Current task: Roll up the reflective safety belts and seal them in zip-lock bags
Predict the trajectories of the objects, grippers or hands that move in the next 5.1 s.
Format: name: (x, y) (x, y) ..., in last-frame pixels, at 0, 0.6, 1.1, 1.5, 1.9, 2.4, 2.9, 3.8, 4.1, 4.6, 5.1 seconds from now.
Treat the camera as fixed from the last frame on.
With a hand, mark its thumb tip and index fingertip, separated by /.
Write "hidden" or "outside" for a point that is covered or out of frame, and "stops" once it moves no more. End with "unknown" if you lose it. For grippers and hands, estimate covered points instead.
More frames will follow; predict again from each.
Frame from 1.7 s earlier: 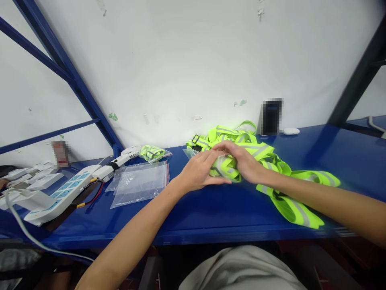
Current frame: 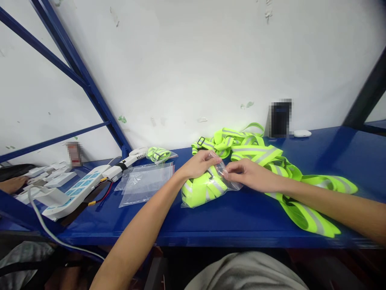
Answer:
left hand: (224, 159)/(217, 166) (218, 156)/(215, 162) (220, 154)/(217, 164) (224, 158)/(219, 165) (225, 160)/(222, 166) (224, 161)/(220, 166) (224, 161)/(218, 168) (227, 164)/(222, 170) (227, 163)/(221, 168) (226, 162)/(226, 169) (223, 160)/(224, 167)
right hand: (223, 178)/(226, 184) (224, 174)/(223, 170) (225, 173)/(228, 175) (226, 174)/(228, 178) (226, 173)/(230, 179) (226, 170)/(230, 176) (225, 167)/(227, 171) (224, 168)/(229, 177) (227, 167)/(222, 169) (225, 169)/(228, 174) (223, 169)/(227, 174)

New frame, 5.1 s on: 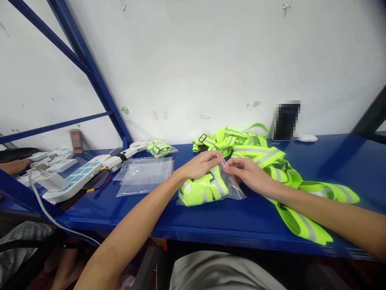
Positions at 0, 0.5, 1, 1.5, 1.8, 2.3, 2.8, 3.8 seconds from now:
left hand: (223, 159)/(224, 165) (224, 159)/(223, 167) (227, 164)/(224, 167) (227, 165)/(225, 167) (224, 167)/(224, 168) (219, 159)/(218, 162) stops
right hand: (222, 168)/(225, 173) (223, 168)/(226, 172) (224, 168)/(228, 176) (224, 172)/(228, 177) (225, 175)/(233, 183) (227, 177)/(237, 183) (226, 170)/(236, 178) (222, 167)/(232, 177)

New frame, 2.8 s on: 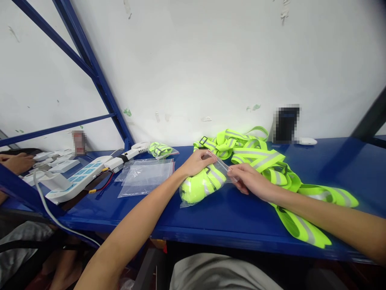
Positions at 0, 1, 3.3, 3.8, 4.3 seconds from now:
zip-lock bag with rolled reflective belt: (204, 183) (206, 183) (176, 143) stops
neon yellow reflective safety belt: (289, 184) (289, 184) (256, 194) (222, 159) (231, 165)
left hand: (220, 159)/(219, 163) (221, 159)/(220, 161) (235, 181)/(241, 173) (181, 138)/(186, 133) (211, 151)/(218, 157)
right hand: (226, 172)/(237, 180) (223, 169)/(232, 179) (276, 207)/(262, 191) (226, 137)/(230, 149) (235, 145)/(235, 142)

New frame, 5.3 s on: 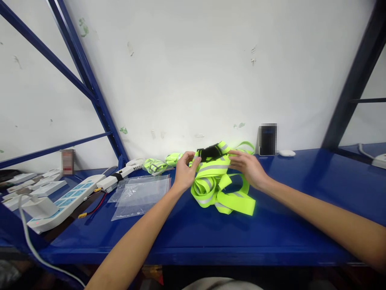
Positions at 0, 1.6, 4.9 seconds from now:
neon yellow reflective safety belt: (216, 177) (204, 160) (192, 153)
left hand: (200, 158)/(197, 157) (204, 123)/(201, 119) (175, 136)/(188, 140)
right hand: (233, 158)/(227, 153) (201, 128)/(202, 126) (202, 122)/(199, 120)

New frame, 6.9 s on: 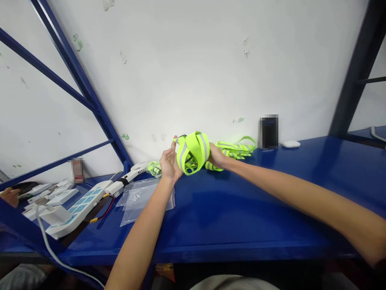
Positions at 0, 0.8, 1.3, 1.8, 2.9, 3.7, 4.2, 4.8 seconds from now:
neon yellow reflective safety belt: (192, 153) (190, 160) (191, 165) (188, 162) hidden (214, 163) (210, 166) (211, 159)
left hand: (173, 146)/(179, 136) (181, 151)/(181, 139) (180, 151)/(185, 140) (184, 145)/(159, 127) (160, 142)/(162, 144) (204, 168)/(206, 142) (210, 171)/(204, 141) (198, 164)/(198, 146)

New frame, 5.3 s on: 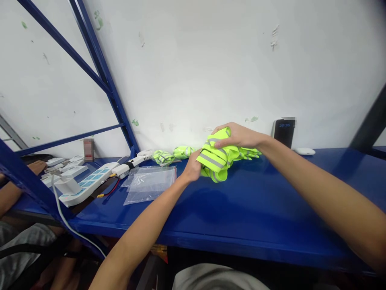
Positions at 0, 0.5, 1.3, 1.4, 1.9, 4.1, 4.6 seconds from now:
neon yellow reflective safety belt: (217, 155) (209, 152) (203, 151) (204, 151) (209, 152) (205, 155) (221, 142)
left hand: (205, 154)/(211, 156) (196, 142)/(200, 136) (186, 141)/(195, 140) (186, 140)/(193, 141) (204, 150)/(205, 143) (194, 143)/(203, 144) (227, 162)/(228, 167)
right hand: (215, 147)/(212, 143) (206, 133)/(209, 138) (200, 138)/(203, 134) (199, 139)/(205, 136) (204, 136)/(207, 137) (203, 156)/(196, 136) (217, 139)/(217, 123)

